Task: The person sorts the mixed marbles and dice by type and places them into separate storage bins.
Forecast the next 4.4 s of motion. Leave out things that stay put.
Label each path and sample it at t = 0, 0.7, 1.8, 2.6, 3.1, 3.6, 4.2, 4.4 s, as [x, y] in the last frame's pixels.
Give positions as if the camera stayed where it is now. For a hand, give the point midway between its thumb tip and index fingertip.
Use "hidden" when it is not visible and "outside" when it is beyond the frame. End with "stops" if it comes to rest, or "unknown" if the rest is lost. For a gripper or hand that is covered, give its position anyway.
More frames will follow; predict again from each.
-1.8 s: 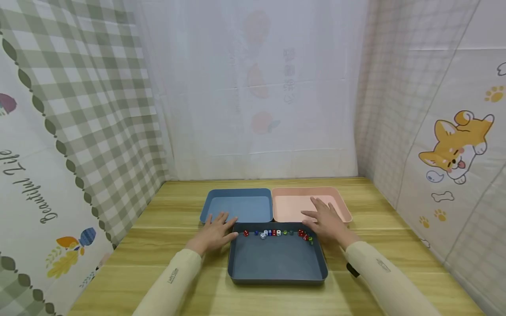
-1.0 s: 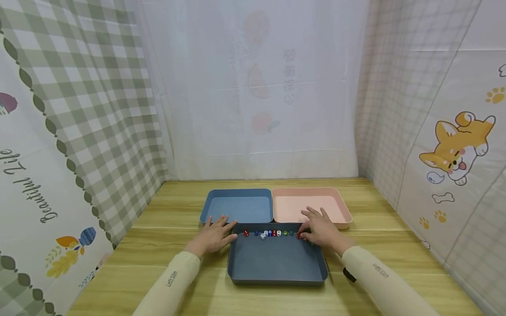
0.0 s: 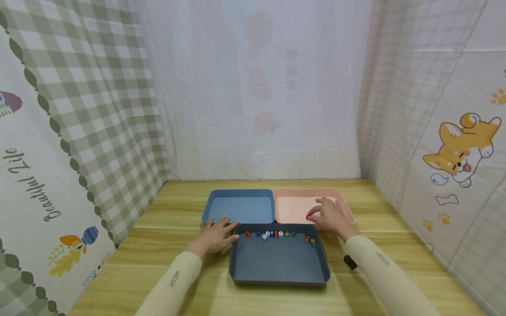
red die: [308, 217] [305, 209] [296, 208] stops
red die: [308, 239] [308, 239] [308, 239] [308, 239] [308, 238] [305, 238] [300, 223] [301, 216]
right hand: [314, 220] [312, 212] [311, 208] [309, 232] [315, 243] [312, 243] [308, 228] [309, 221]

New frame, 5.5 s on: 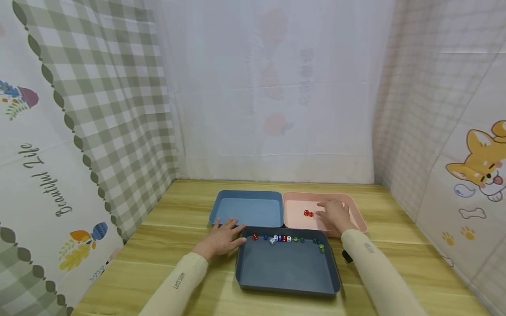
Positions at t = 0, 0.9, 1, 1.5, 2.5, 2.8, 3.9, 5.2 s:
white die: [289, 239] [289, 239] [289, 239] [289, 239] [288, 239] [289, 239] [312, 214] [317, 215]
right hand: [323, 211] [319, 212] [317, 214] [308, 222] [296, 243] [294, 244] [319, 218] [329, 212]

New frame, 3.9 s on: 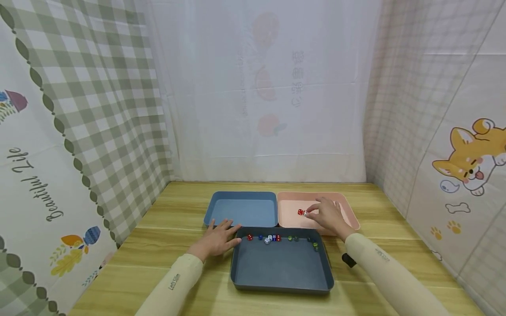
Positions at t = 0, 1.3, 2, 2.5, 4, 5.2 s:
green glass marble: [290, 238] [290, 238] [290, 238] [290, 238] [290, 239] [260, 207]
left hand: [245, 235] [246, 234] [252, 229] [263, 226] [295, 243] [266, 210]
right hand: [312, 217] [322, 211] [321, 220] [323, 229] [323, 235] unknown

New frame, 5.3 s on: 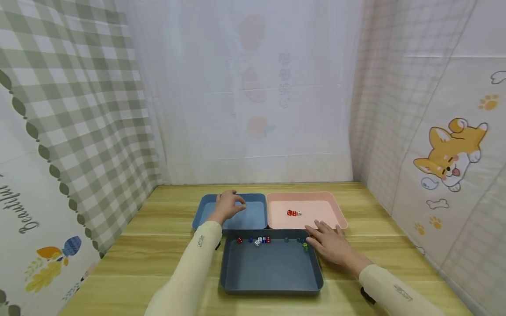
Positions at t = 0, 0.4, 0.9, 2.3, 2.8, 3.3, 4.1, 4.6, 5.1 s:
teal glass marble: [286, 240] [286, 240] [286, 240] [286, 240] [286, 239] [286, 239] [254, 204] [236, 206] [246, 208]
left hand: [250, 208] [242, 208] [244, 197] [290, 241] [292, 244] [291, 241] [258, 207] [239, 207] [241, 203]

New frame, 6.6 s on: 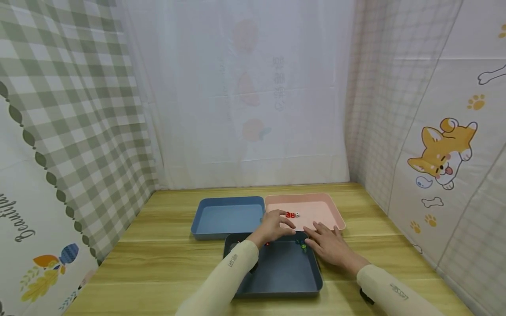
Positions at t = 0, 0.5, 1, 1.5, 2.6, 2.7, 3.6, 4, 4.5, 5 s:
teal glass marble: [297, 241] [297, 241] [298, 242] [296, 241] [258, 209] [252, 208] [233, 215] hidden hidden hidden
left hand: [300, 232] [304, 242] [304, 245] [301, 244] [262, 211] [257, 210] [235, 205] [244, 205] [264, 202] [293, 217]

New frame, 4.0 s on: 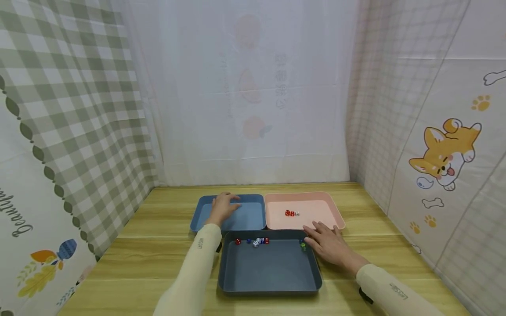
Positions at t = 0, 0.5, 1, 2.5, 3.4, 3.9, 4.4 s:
dark teal glass marble: [301, 241] [301, 241] [301, 241] [301, 243] [281, 215] [240, 198] [229, 198]
left hand: [244, 203] [264, 201] [293, 215] [306, 246] [286, 218] [245, 201] [232, 199]

